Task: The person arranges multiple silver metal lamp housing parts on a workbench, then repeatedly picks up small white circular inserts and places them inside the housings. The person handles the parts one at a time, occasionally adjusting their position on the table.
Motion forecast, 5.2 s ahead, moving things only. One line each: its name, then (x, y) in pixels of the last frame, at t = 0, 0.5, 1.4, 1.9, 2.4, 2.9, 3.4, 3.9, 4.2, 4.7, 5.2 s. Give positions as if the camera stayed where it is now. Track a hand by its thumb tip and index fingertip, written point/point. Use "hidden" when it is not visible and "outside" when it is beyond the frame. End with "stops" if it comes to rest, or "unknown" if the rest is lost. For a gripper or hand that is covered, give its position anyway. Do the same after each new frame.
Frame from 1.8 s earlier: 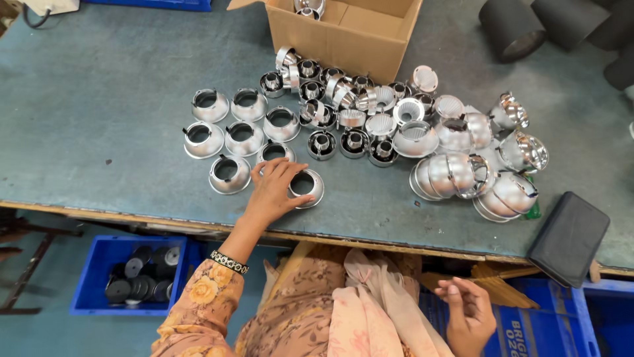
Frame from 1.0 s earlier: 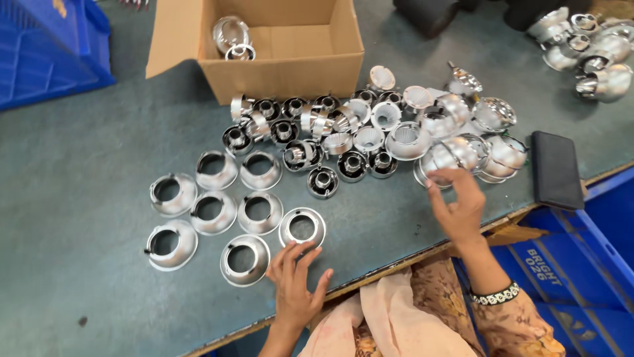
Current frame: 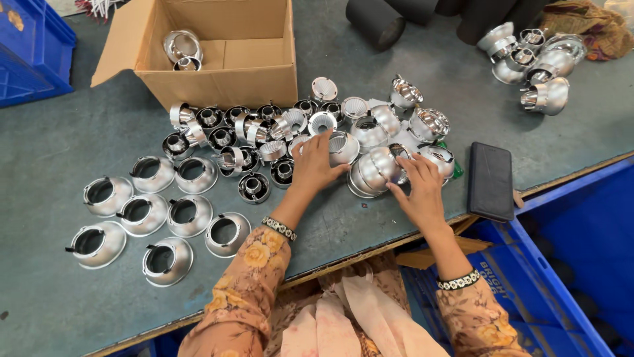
silver lamp housing: (341, 148) (310, 214) (269, 239) (274, 233) (275, 230) (276, 225) stops
silver lamp housing: (390, 163) (341, 204) (319, 218) stops
nested silver lamp housings: (429, 125) (429, 125) (429, 125) (429, 125) (429, 125) (429, 125) (439, 105) (429, 109) (428, 107) (452, 99) (453, 83)
left hand: (350, 170)/(330, 129) (317, 241)/(297, 195) (280, 248)/(263, 224) (271, 257)/(260, 236) (300, 246)/(294, 227) (358, 259)/(358, 243) (355, 264)/(351, 249) (357, 266)/(353, 252) stops
right hand: (388, 187)/(399, 158) (357, 227)/(358, 211) (362, 292)/(351, 285) outside/(399, 333) (492, 249)/(482, 213) (472, 126)/(480, 111) (435, 123)/(438, 118) (423, 141)/(429, 124) (423, 139)/(424, 124) (476, 103)/(469, 104) (415, 107)/(409, 75)

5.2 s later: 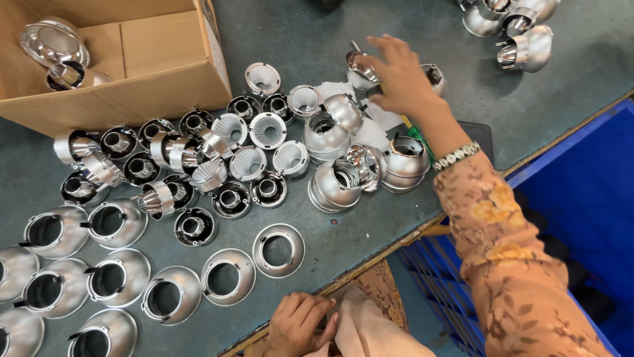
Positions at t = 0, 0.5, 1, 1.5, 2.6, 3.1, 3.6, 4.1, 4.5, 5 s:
silver lamp housing: (363, 69) (380, 35) (391, 52) stops
silver lamp housing: (344, 113) (344, 113) (344, 113) (334, 105) (326, 128) stops
right hand: (374, 99)/(362, 60) (371, 57)/(384, 15) (372, 65)/(390, 41) (337, 127)/(336, 111) (384, 122)/(380, 109) (380, 92)/(382, 85) (355, 78)/(353, 73) (346, 114)/(341, 84) (347, 117)/(332, 85) (348, 117)/(337, 86)

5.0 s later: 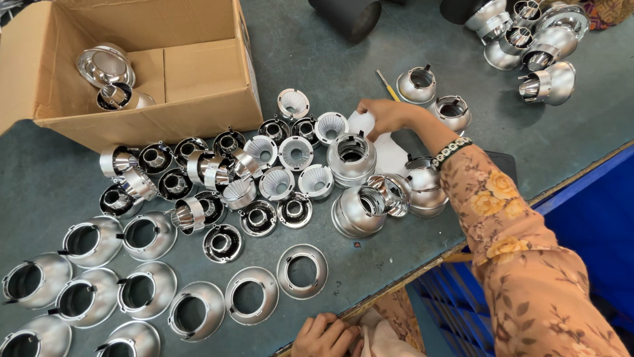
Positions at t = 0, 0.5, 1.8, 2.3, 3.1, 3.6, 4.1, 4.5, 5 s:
bunch of thin white sheets: (362, 123) (412, 115) (319, 284) (317, 291) (320, 290) (322, 295) (323, 292) (327, 290) (338, 303)
left hand: (357, 337)/(352, 328) (360, 343)/(352, 335) (315, 321)/(295, 286) (307, 312)/(293, 292) (305, 306)/(293, 287) (295, 324)/(286, 314) (309, 309)/(303, 309) (310, 297)/(311, 297) (327, 322)/(323, 316)
right hand: (371, 143)/(361, 114) (410, 127)/(417, 96) (348, 302)/(349, 296) outside/(311, 333) (344, 293)/(335, 277) (339, 295)/(336, 277) (336, 299)/(333, 278) (341, 299)/(337, 281) (356, 308)/(350, 288)

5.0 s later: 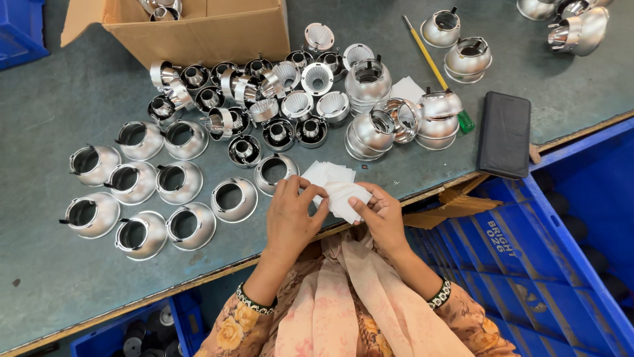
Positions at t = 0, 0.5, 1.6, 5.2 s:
left hand: (326, 200)/(322, 195) (330, 211)/(326, 203) (382, 218)/(382, 205) unknown
right hand: (353, 199)/(350, 186) (348, 200)/(344, 188) (452, 196)/(453, 194) (295, 213)/(292, 206)

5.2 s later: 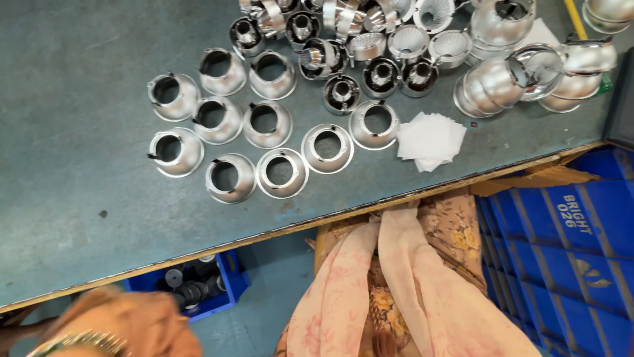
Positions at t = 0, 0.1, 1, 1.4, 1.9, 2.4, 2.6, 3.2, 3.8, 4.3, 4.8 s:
bunch of thin white sheets: (431, 140) (431, 140) (434, 141) (429, 140) (422, 140) (424, 139) (418, 137) (419, 135) (423, 135) (422, 120) (422, 114)
right hand: (400, 175)/(398, 166) (443, 162)/(441, 152) (460, 165)/(461, 142) (461, 154)/(459, 134) (452, 148)/(438, 124) (468, 128)/(466, 132) (462, 131)/(461, 135) (451, 149)/(453, 118) (444, 132)/(446, 124) (447, 104)/(446, 92) (441, 94)/(442, 85)

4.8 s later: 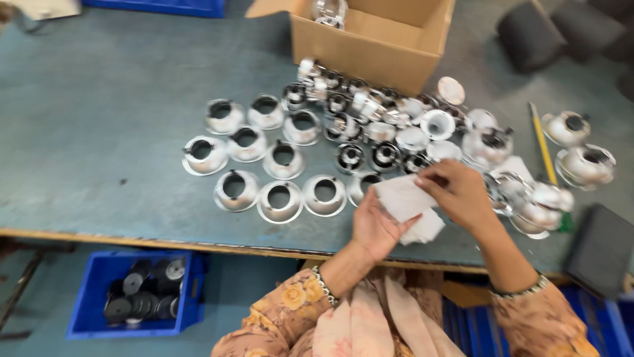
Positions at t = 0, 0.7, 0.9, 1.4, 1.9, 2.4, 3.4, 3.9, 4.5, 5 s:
bunch of thin white sheets: (406, 198) (421, 197) (422, 199) (415, 208) (429, 213) (421, 207) (430, 202) (434, 200) (432, 192) (422, 209)
left hand: (371, 186)/(396, 185) (383, 193)/(393, 193) (397, 196)/(406, 192) (406, 207)/(412, 200) (410, 207)/(418, 195) (407, 209)/(411, 193) (404, 210)/(406, 199) (404, 207)/(404, 202) (388, 195)/(406, 191) (399, 203)/(398, 187)
right hand: (418, 182)/(421, 177) (442, 173)/(441, 173) (441, 177)/(443, 173) (433, 187)/(426, 191) (438, 180)/(437, 184) (433, 181)/(433, 176) (442, 180)/(446, 189) (456, 179)/(453, 186) (458, 166)/(454, 170) (467, 180)/(469, 175)

